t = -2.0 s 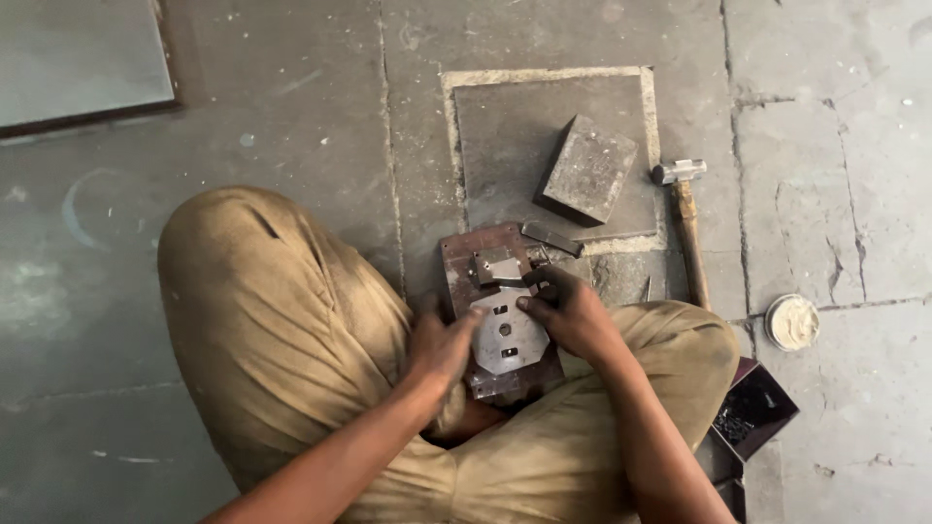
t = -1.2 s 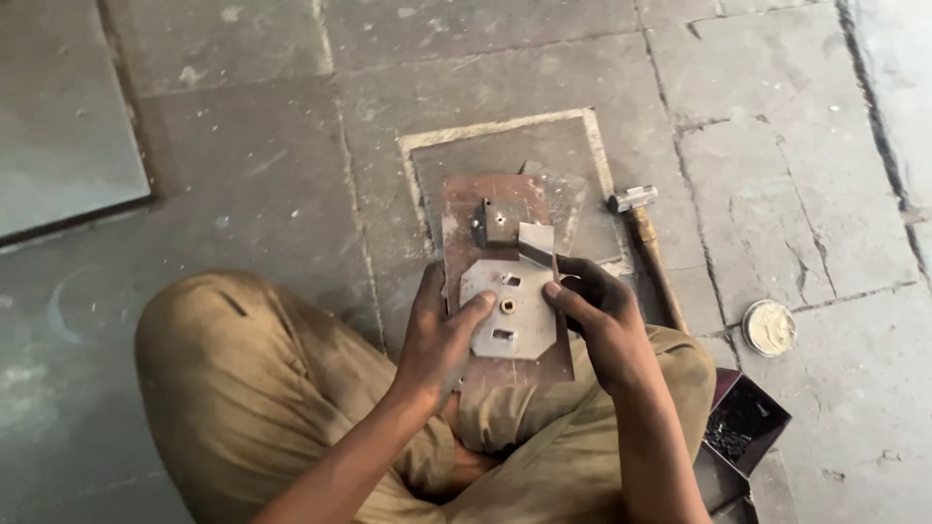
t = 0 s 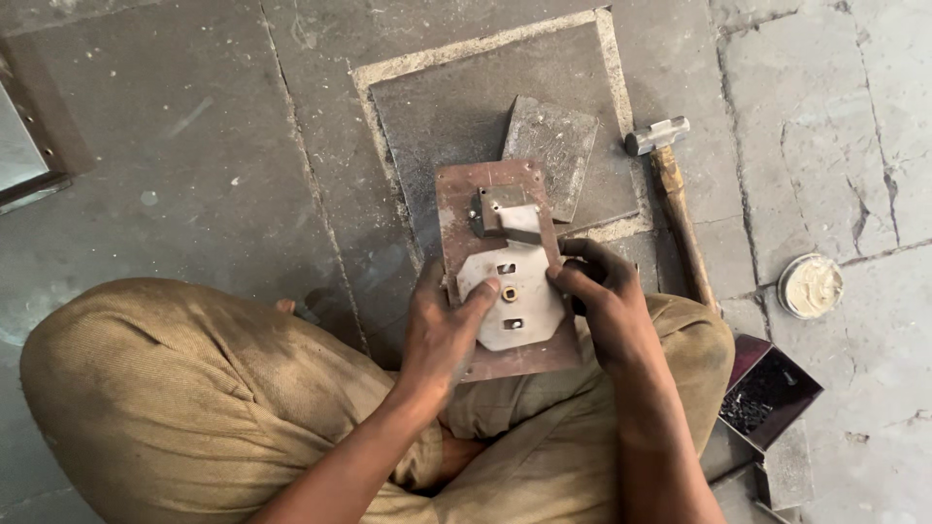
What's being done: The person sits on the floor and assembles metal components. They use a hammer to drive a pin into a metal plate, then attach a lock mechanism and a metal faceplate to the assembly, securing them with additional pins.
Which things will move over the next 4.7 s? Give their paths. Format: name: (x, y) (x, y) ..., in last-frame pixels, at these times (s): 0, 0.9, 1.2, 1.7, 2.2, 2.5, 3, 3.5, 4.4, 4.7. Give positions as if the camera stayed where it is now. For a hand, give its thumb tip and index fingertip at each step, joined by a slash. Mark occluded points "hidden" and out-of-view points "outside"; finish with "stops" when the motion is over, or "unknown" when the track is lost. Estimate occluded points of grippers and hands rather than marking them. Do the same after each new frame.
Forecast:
rusty rectangular lock base plate: (505, 271) (496, 270) (498, 273) (497, 270) (489, 272) (497, 273) (500, 282) (508, 388) (529, 354) (472, 353)
octagonal slotted metal plate: (510, 295) (500, 296) (503, 299) (502, 297) (496, 297) (504, 298) (505, 307) (502, 432) hidden hidden
left hand: (497, 286)/(444, 255) (492, 281)/(427, 260) (487, 289)/(457, 261) (490, 281)/(429, 263) (476, 271)/(432, 261) (472, 295)/(470, 267) (451, 294)/(466, 268) (426, 395)/(464, 354) (228, 398)/(350, 354) (439, 336)/(470, 322)
right hand: (554, 271)/(552, 250) (554, 281)/(549, 250) (547, 271)/(545, 253) (551, 273)/(548, 251) (554, 282)/(542, 251) (543, 259)/(542, 251) (554, 268)/(533, 260) (587, 398)/(556, 374) (544, 415)/(548, 385) (521, 370)/(523, 313)

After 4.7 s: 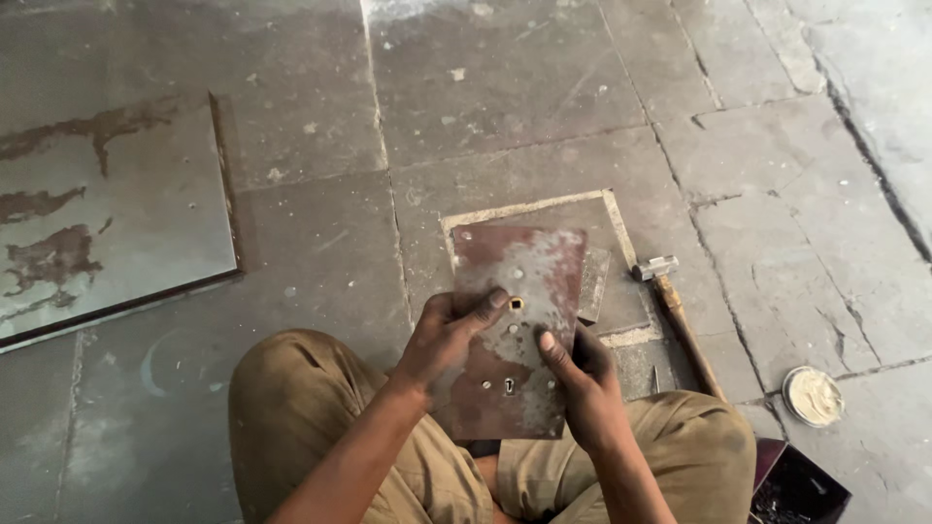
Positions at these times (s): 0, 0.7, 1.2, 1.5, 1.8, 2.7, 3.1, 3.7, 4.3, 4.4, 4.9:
rusty rectangular lock base plate: (514, 332) (497, 321) (516, 313) (607, 270) (524, 314) (500, 326) (527, 354) (518, 385) (514, 386) (516, 385) (527, 361)
octagonal slotted metal plate: hidden hidden (450, 285) (483, 287) (457, 286) hidden hidden hidden hidden hidden hidden
left hand: (501, 298)/(514, 308) (419, 259)/(444, 262) (435, 262)/(463, 271) (463, 276)/(474, 288) (433, 267)/(448, 263) (490, 290)/(487, 313) (503, 323)/(511, 339) (482, 341)/(508, 338) (489, 335)/(522, 337) (490, 332)/(524, 335) (445, 291)/(501, 298)
right hand: (543, 344)/(544, 326) (519, 353)/(552, 301) (547, 342)/(573, 302) (613, 315)/(628, 291) (550, 343)/(567, 306) (516, 360)/(524, 337) (544, 391)/(523, 372) (545, 414)/(523, 388) (543, 417)/(516, 387) (544, 416)/(516, 385) (551, 397)/(530, 382)

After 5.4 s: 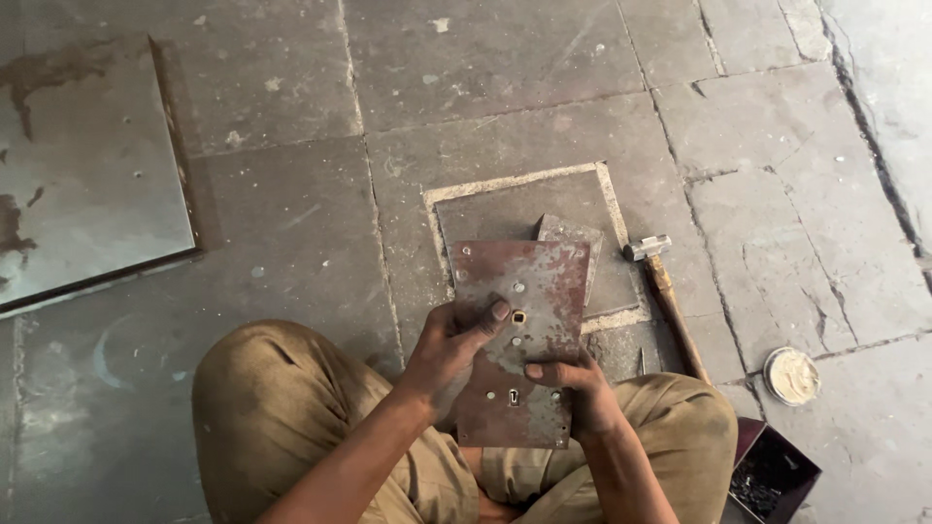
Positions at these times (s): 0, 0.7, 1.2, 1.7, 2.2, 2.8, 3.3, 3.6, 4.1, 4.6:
rusty rectangular lock base plate: (517, 344) (519, 360) (517, 358) (518, 356) (513, 349) (497, 349) (490, 315) (489, 311) (485, 310) (518, 341)
left hand: (501, 308)/(508, 325) (495, 331)/(510, 311) (493, 329)/(507, 307) (495, 325)/(511, 304) (447, 285)/(490, 288) (482, 324)/(486, 319) (472, 321)/(465, 309) (476, 321)/(464, 304) (467, 313)/(461, 304) (495, 311)/(499, 317)
right hand: (539, 370)/(518, 346) (543, 390)/(524, 368) (539, 389)/(520, 366) (539, 387)/(521, 365) (531, 369)/(514, 358) (529, 359)/(508, 353) (515, 365)/(498, 344) (511, 364)/(504, 344) (516, 365)/(503, 345) (543, 359)/(518, 348)

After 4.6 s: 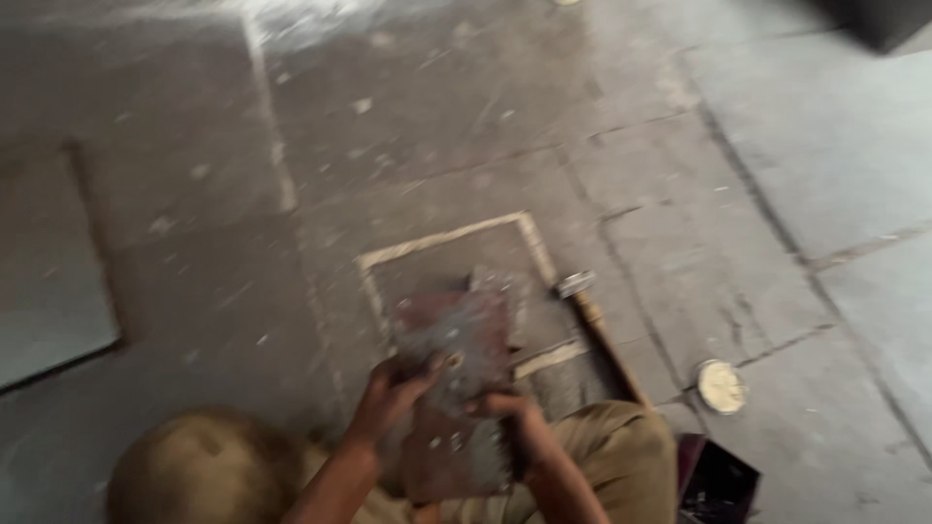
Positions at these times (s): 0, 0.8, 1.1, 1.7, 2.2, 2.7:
rusty rectangular lock base plate: (456, 393) (455, 373) (439, 353) (423, 358) stops
left hand: (431, 367)/(437, 371) (431, 347)/(440, 349) (411, 334)/(418, 341) (402, 333)/(412, 326) (402, 333)/(416, 325) (386, 317)/(406, 314)
right hand: (479, 409)/(456, 400) (480, 393)/(470, 372) (466, 406)/(483, 358) (456, 403)/(497, 335) (457, 406)/(498, 334) (465, 401)/(506, 332)

